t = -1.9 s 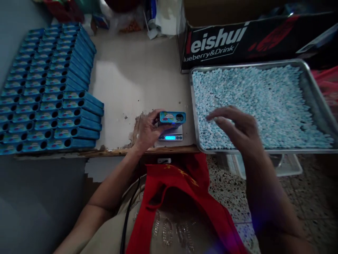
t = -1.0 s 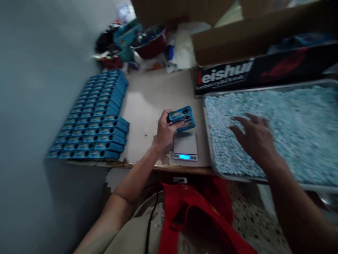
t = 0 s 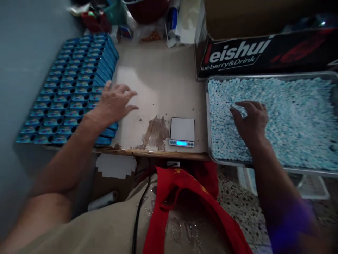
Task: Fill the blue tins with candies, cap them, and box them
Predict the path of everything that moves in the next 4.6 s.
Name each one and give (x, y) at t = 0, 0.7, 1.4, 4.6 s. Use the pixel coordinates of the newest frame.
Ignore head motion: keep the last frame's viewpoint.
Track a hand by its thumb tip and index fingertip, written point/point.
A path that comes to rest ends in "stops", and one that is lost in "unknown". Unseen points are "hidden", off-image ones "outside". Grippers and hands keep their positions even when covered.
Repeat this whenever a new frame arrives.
left hand: (140, 107)/(136, 98) (161, 128)/(163, 120) (160, 128)/(163, 121) (159, 124)/(159, 122)
right hand: (232, 109)/(232, 105) (177, 149)/(175, 145) (201, 127)/(201, 117) unknown

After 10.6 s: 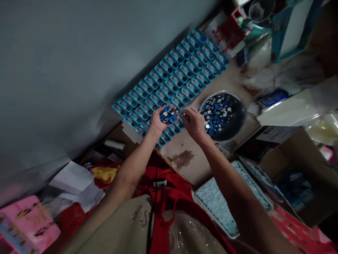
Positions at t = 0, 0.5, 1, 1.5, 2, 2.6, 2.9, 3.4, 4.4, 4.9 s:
handful of blue caps: (168, 115) (166, 113) (163, 111) (167, 114) (167, 112) (163, 110) (162, 112) (162, 114) (159, 118) (157, 119)
left hand: (165, 106)/(168, 107) (164, 104)/(167, 104) (161, 102)/(164, 103) (167, 104)/(169, 104) (164, 103)/(168, 102) (157, 101)/(163, 99) (158, 103)/(163, 101) (156, 105)/(161, 102) (155, 109)/(159, 108) (153, 112)/(157, 112)
right hand: (180, 117)/(178, 114) (183, 124)/(181, 122) (182, 124)/(182, 120) (171, 116)/(169, 120) (176, 118)/(172, 115) (179, 129)/(180, 127) (170, 121)/(169, 119) (176, 133)/(174, 134) (171, 131)/(169, 131) (170, 138)/(171, 134)

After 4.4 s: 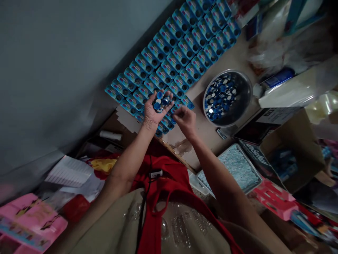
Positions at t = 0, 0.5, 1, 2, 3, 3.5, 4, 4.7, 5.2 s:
handful of blue caps: (161, 102) (159, 103) (164, 111) (155, 112) (156, 110) (144, 110) (146, 115) (143, 118) (149, 115)
small blue cap: hidden hidden hidden hidden hidden (184, 133) (187, 134) (162, 128) hidden
left hand: (155, 91)/(161, 90) (154, 94)/(159, 94) (161, 100)/(166, 99) (150, 98)/(157, 98) (153, 97)/(160, 96) (139, 97)/(148, 94) (142, 103)/(149, 101) (137, 105)/(145, 103) (146, 103)/(151, 103)
right hand: (173, 116)/(172, 116) (172, 124)/(173, 120) (164, 102)/(162, 102) (164, 122)/(170, 124) unknown

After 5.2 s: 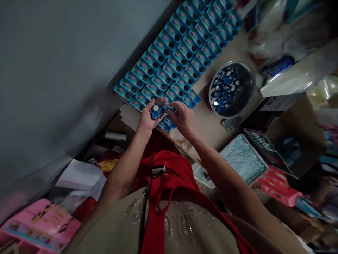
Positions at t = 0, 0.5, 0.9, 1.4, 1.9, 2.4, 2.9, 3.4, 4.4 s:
handful of blue caps: (158, 111) (167, 111) (167, 102) (166, 100) (171, 105) (166, 99) (163, 101) (156, 103) (156, 106)
left hand: (154, 100)/(161, 99) (165, 100)/(170, 98) (164, 91)/(168, 89) (161, 89)/(167, 87) (170, 95)/(177, 93) (162, 88)/(168, 86) (159, 92)/(164, 90) (152, 92)/(158, 90) (152, 95)/(158, 91)
right hand: (167, 112)/(167, 109) (181, 103)/(176, 101) (186, 88)/(186, 87) (183, 93)/(178, 89) (181, 104)/(177, 105) (182, 93)/(180, 94) (174, 95)/(173, 93) (179, 101)/(177, 101) (173, 103)/(171, 101)

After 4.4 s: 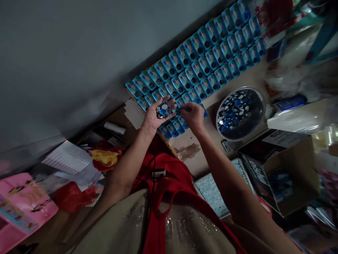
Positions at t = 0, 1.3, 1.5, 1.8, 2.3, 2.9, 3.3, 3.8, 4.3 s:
handful of blue caps: (163, 110) (163, 107) (162, 107) (155, 106) (154, 109) (149, 113) (147, 113) (150, 118) (151, 117)
left hand: (162, 98)/(168, 95) (160, 97)/(165, 91) (158, 96)/(163, 90) (149, 94)/(157, 89) (148, 96)/(157, 92) (145, 100)/(153, 96) (142, 100)/(150, 97) (149, 107)/(157, 103) (148, 107)/(156, 103)
right hand: (180, 111)/(178, 109) (166, 114)/(165, 110) (166, 113)/(166, 113) (177, 117)/(175, 116) (175, 117)/(177, 111) (170, 120)/(167, 119) (169, 118)/(169, 114) (159, 117)/(154, 116) (160, 118)/(158, 118)

